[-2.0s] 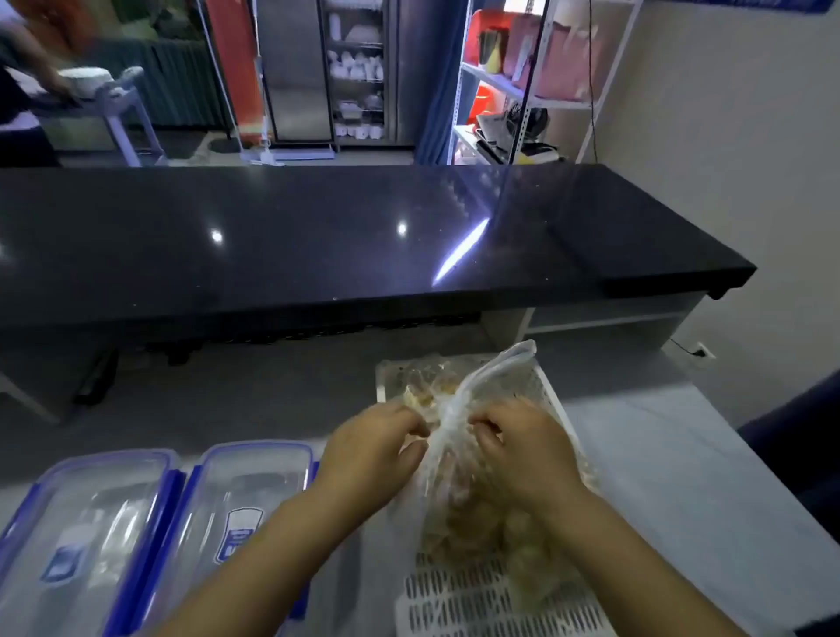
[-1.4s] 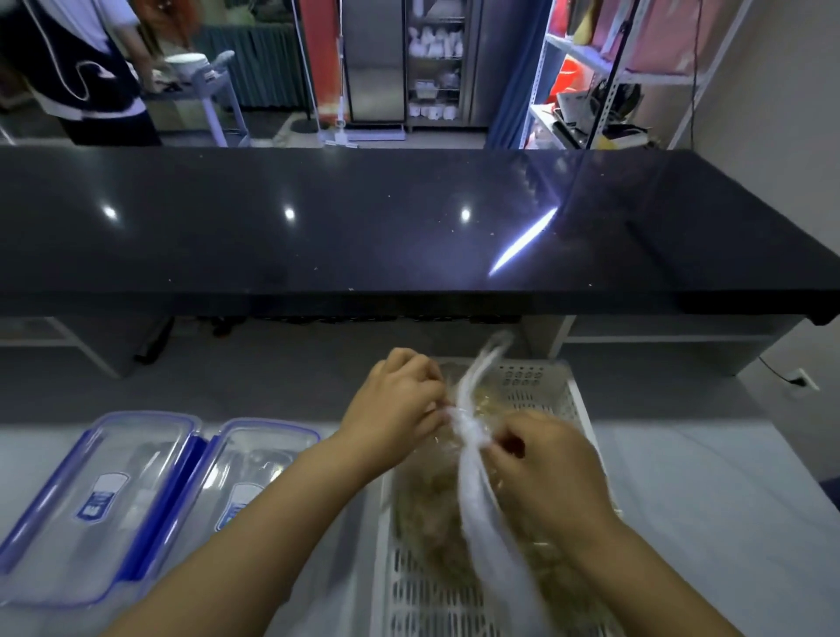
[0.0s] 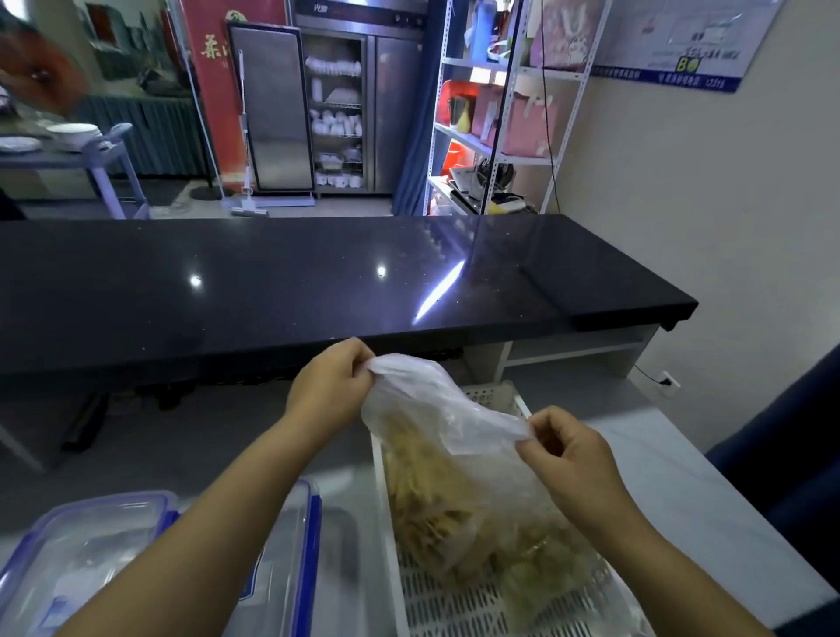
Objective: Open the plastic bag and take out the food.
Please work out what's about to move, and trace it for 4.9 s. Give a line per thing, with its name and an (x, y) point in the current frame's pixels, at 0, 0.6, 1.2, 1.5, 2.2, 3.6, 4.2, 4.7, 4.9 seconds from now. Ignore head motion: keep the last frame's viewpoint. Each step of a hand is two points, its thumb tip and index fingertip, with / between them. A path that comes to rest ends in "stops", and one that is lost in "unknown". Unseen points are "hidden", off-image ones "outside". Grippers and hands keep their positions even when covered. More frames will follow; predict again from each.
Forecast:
plastic bag of yellow food strips: (444, 479) (461, 450) (446, 461) (441, 484) (439, 486) (445, 487) (422, 450) stops
plastic bag of pale food chunks: (545, 571) (545, 571) (545, 571) (545, 571) (545, 571) (545, 571) (552, 532) (577, 530) (584, 527)
left hand: (373, 365)/(378, 366) (368, 266)/(370, 279) (435, 357)/(408, 355) (394, 431)/(432, 375) (402, 448)/(401, 434) (436, 509)/(449, 482) (528, 523)/(514, 508) (581, 518)/(562, 507) (571, 524)/(559, 522)
right hand: (514, 441)/(520, 447) (577, 362)/(594, 327) (502, 436)/(478, 427) (499, 502)/(491, 473) (453, 471)/(462, 406) (502, 519)/(505, 476) (581, 485)/(578, 489) (576, 493)/(591, 501) (582, 471)/(594, 482)

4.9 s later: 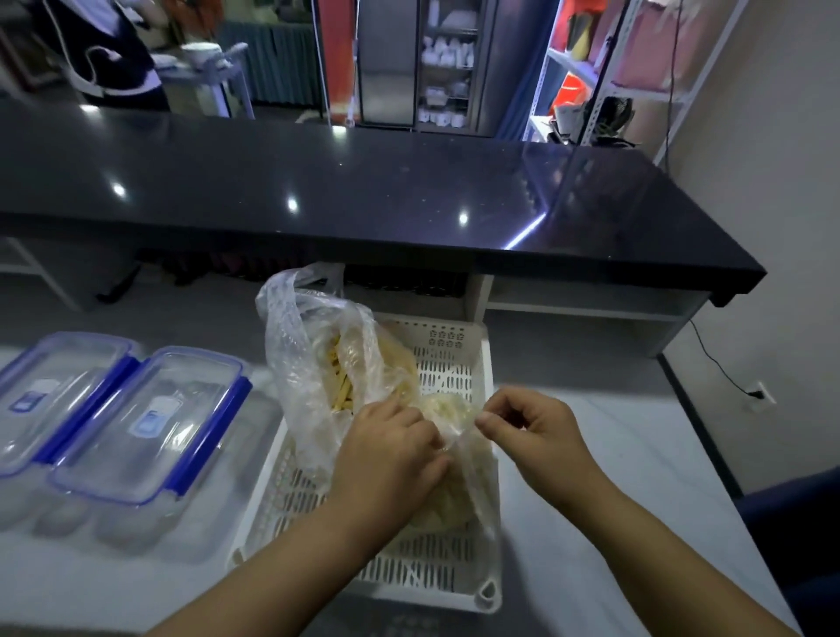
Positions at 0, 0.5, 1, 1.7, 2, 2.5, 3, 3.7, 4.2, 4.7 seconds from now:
plastic bag of pale food chunks: (453, 473) (452, 468) (436, 467) (416, 533) (414, 535) (386, 503) (351, 529) (321, 555) (345, 546) (378, 545)
left hand: (448, 468)/(432, 461) (447, 449)/(442, 450) (401, 429)/(400, 438) (401, 463)/(392, 443) (400, 479)/(393, 479) (317, 393)/(332, 406) (246, 414)/(256, 423) (272, 504)/(287, 499) (267, 519)/(278, 513) (345, 534)/(295, 534)
right hand: (476, 417)/(481, 431) (491, 393)/(474, 393) (471, 381)/(472, 390) (452, 437)/(434, 426) (424, 480)/(423, 472) (435, 409)/(440, 423) (461, 440)/(460, 439) (346, 511)/(335, 496) (359, 498)/(378, 496) (415, 520)/(426, 476)

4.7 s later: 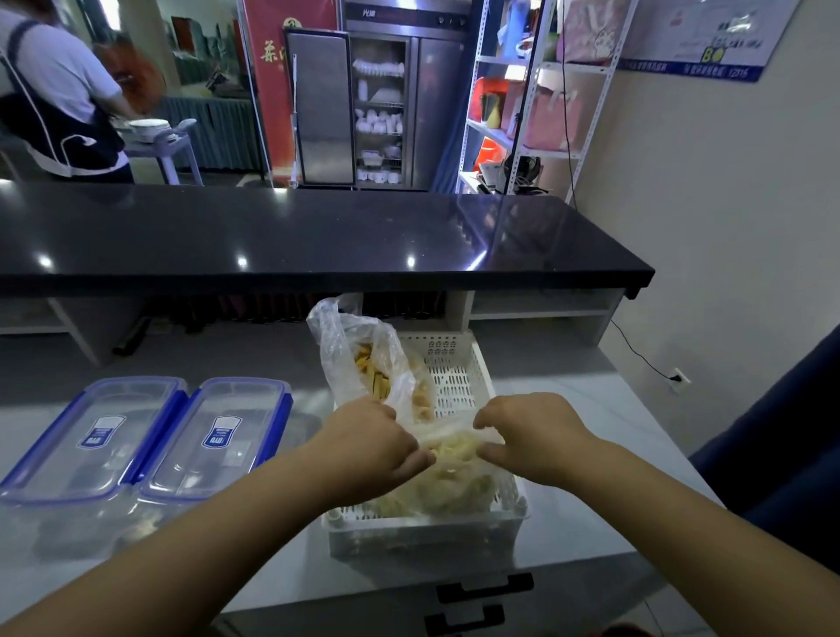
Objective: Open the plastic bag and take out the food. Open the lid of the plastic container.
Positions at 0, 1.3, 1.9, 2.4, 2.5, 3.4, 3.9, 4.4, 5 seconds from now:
clear lid with blue rim: (219, 435) (219, 435) (199, 428) (153, 441) (157, 442) (192, 459) (171, 455) (161, 353) (183, 371)
clear container with blue latches: (226, 466) (226, 466) (212, 458) (172, 472) (177, 473) (218, 490) (203, 488) (183, 472) (200, 476)
left hand: (436, 446)/(394, 462) (101, 521)/(117, 501) (116, 461)/(125, 429) (84, 442)/(94, 427) (85, 438)/(98, 430) (111, 463)/(120, 471) (126, 454)/(133, 425) (130, 386)/(137, 364) (148, 432)/(138, 391)
right hand: (471, 442)/(468, 420) (227, 465)/(234, 466) (205, 423)/(231, 397) (164, 438)/(192, 404) (184, 429)/(213, 407) (256, 441)/(240, 463) (229, 446)/(217, 475) (212, 341)/(200, 340) (218, 385)/(216, 386)

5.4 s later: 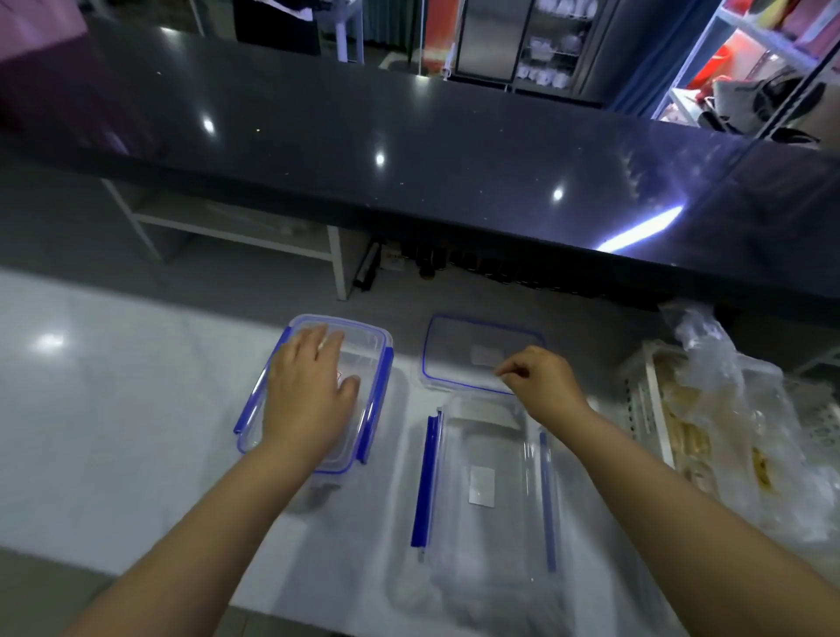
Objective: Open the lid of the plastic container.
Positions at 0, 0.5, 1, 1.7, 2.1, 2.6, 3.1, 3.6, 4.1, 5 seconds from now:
clear lid with blue rim: (319, 391) (311, 419) (298, 445) (291, 454) (291, 444) (312, 323) (264, 304) (245, 284) (323, 338) (336, 352)
clear container with blue latches: (319, 420) (314, 447) (298, 477) (291, 485) (288, 477) (296, 461) (294, 476) (290, 475) (290, 477) (296, 452)
left hand: (351, 369)/(333, 324) (290, 409)/(258, 369) (219, 424)/(229, 433) (181, 432)/(199, 404) (223, 425)/(238, 417) (243, 398)/(239, 359) (238, 413)/(248, 392) (223, 424)/(237, 416) (219, 434)/(228, 426) (417, 445)/(435, 414)
right hand: (506, 373)/(497, 374) (392, 392)/(384, 391) (340, 441)/(347, 450) (360, 457)/(356, 429) (348, 441)/(329, 453) (323, 295)/(309, 284) (278, 271)/(268, 261) (251, 279)/(241, 266) (309, 362)/(304, 363) (550, 511)/(527, 499)

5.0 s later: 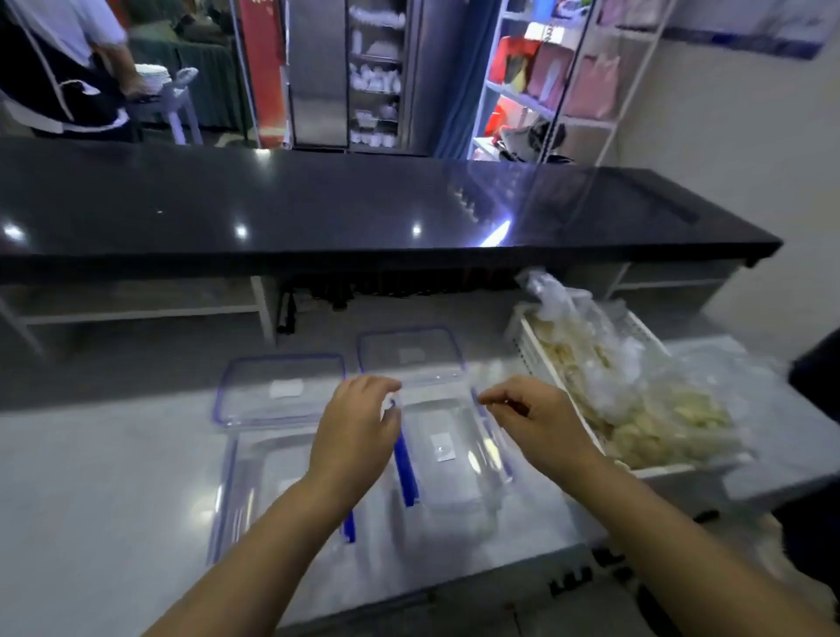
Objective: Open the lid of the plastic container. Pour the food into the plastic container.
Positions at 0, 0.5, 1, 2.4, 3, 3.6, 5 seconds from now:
plastic bag of pale food chunks: (676, 420) (676, 420) (698, 411) (649, 360) (542, 405) (507, 408) (490, 419)
left hand: (393, 401)/(399, 377) (600, 405)/(608, 375) (691, 378)/(692, 373) (680, 225)/(689, 217) (448, 380)/(454, 370) (412, 405)/(415, 401) (454, 380)/(449, 391)
right hand: (494, 406)/(478, 402) (756, 425)/(748, 411) (770, 369)/(776, 372) (698, 331)/(698, 336) (562, 349)/(570, 357) (509, 346)/(516, 353) (514, 362)/(508, 360)

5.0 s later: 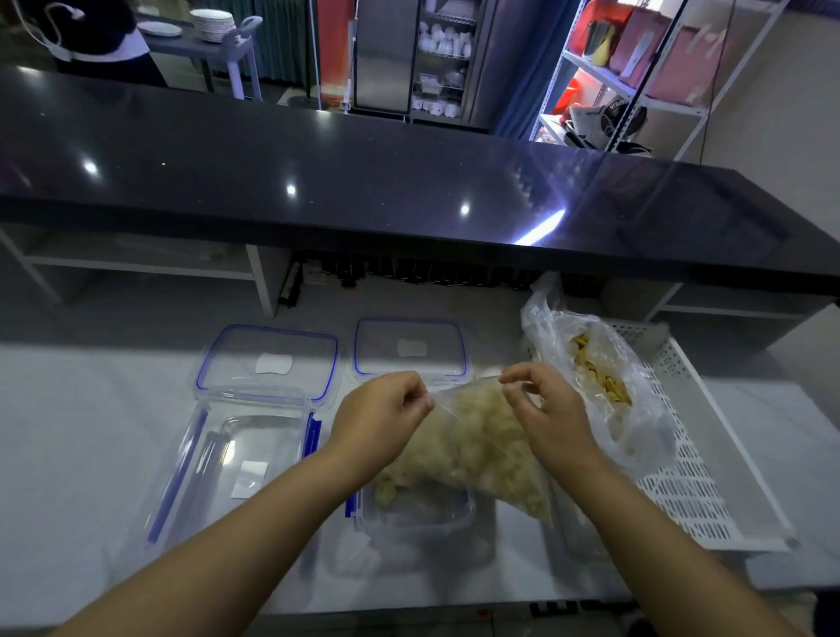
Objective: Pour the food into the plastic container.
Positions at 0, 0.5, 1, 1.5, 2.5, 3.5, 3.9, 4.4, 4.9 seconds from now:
plastic bag of pale food chunks: (470, 444) (458, 443) (432, 421) (424, 408) (417, 408) (435, 433) (424, 435) (425, 425) (406, 435)
left hand: (431, 396)/(423, 408) (406, 408)/(402, 423) (376, 405)/(375, 420) (367, 396)/(372, 405) (365, 404)/(367, 407) (457, 396)/(466, 368) (438, 354)/(444, 356) (385, 365)/(390, 345) (358, 401)/(368, 368)
right hand: (506, 387)/(499, 384) (503, 395)/(506, 397) (458, 384)/(464, 362) (459, 356)/(467, 354) (454, 315)/(453, 345) (470, 334)/(460, 339) (448, 380)/(452, 351) (445, 392)/(443, 386) (409, 459)/(409, 415)

